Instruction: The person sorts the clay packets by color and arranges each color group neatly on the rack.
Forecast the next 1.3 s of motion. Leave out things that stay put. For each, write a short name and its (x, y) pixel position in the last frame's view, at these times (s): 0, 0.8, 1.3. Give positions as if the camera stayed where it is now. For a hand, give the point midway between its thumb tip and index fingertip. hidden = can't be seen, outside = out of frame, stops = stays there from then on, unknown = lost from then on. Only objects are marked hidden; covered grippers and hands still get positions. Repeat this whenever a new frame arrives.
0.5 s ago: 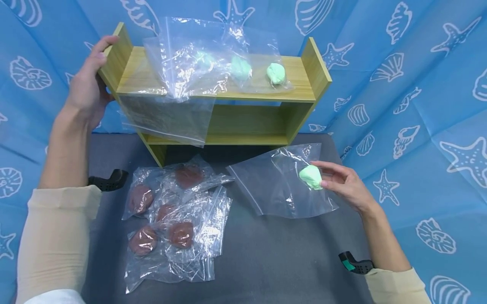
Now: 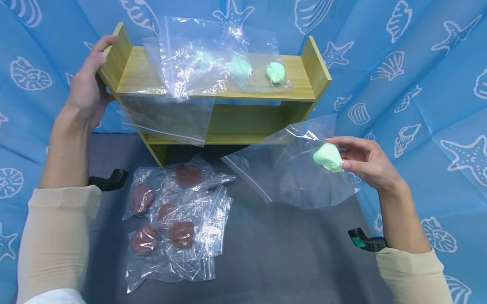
bagged green clay: (327, 158) (335, 96) (332, 41)
right hand: (338, 153) (350, 90) (346, 38)

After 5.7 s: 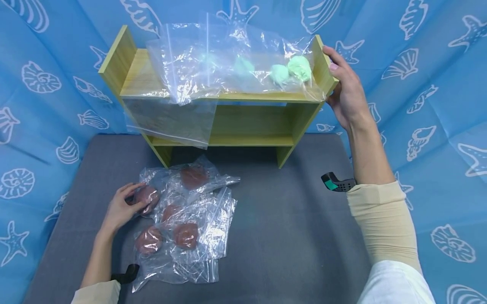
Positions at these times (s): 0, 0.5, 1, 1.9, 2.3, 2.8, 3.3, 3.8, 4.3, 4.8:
bagged brown clay: (147, 199) (146, 199) (145, 200) (113, 192) (139, 191) (168, 171) (189, 147) (188, 134) (184, 118) (184, 119)
left hand: (151, 193) (153, 195) (152, 196) (123, 189) (145, 192) (173, 168) (192, 145) (193, 128) (188, 115) (182, 117)

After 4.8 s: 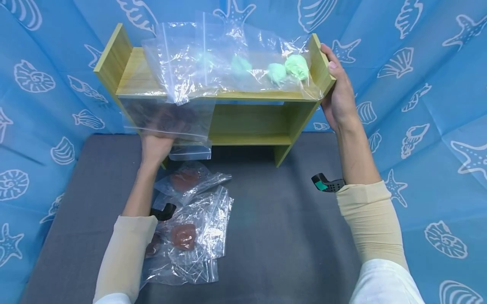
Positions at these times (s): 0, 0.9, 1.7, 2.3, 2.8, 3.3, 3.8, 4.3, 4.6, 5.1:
bagged brown clay: (185, 180) (185, 180) (185, 180) (185, 182) (180, 183) (196, 187) (223, 183) (239, 159) (238, 149) (228, 135)
left hand: (179, 116) (157, 159) (175, 176) (182, 182) (185, 181) (194, 186) (220, 186) (238, 163) (236, 150) (225, 134)

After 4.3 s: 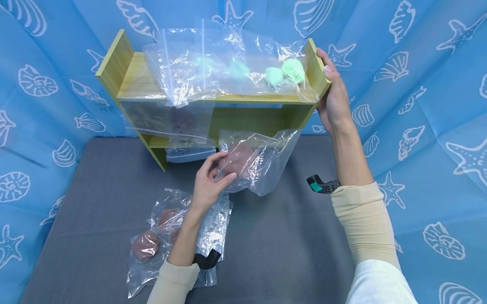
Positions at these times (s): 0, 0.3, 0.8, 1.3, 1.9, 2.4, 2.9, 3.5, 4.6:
bagged brown clay: (237, 160) (235, 150) (226, 136) (221, 130) stops
left hand: (236, 164) (234, 152) (223, 136) (221, 128) (218, 127) (208, 138) (196, 162) (170, 194) (152, 237)

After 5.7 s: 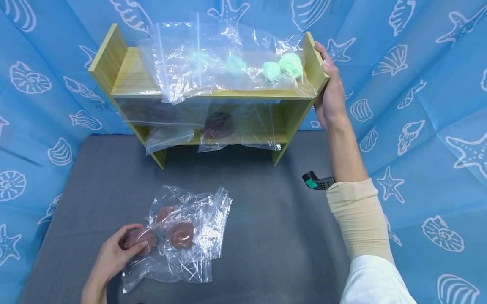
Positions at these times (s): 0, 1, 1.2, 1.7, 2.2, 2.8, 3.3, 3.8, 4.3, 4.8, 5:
bagged brown clay: (141, 241) (131, 211) (131, 201) (155, 181) (188, 163) (223, 136) (244, 120) (257, 116) (262, 118) stops
left hand: (149, 233) (136, 209) (135, 200) (153, 179) (187, 166) (222, 137) (243, 118) (257, 116) (263, 120) (266, 118) (266, 117)

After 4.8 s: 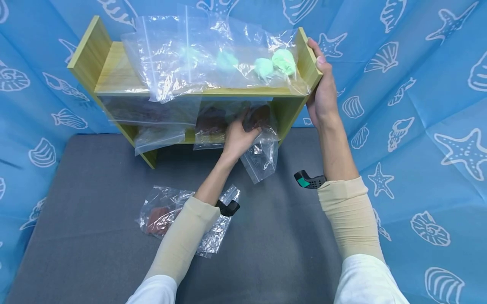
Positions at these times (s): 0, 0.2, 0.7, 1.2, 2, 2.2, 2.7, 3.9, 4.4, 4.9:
bagged brown clay: (186, 223) (186, 223) (186, 223) (186, 223) (186, 223) (186, 223) (186, 222) (187, 219) (188, 215) (192, 208)
left hand: (259, 116) (258, 115) (244, 124) (221, 148) (193, 186) (190, 197) (189, 208) (196, 218) (196, 212) (198, 205)

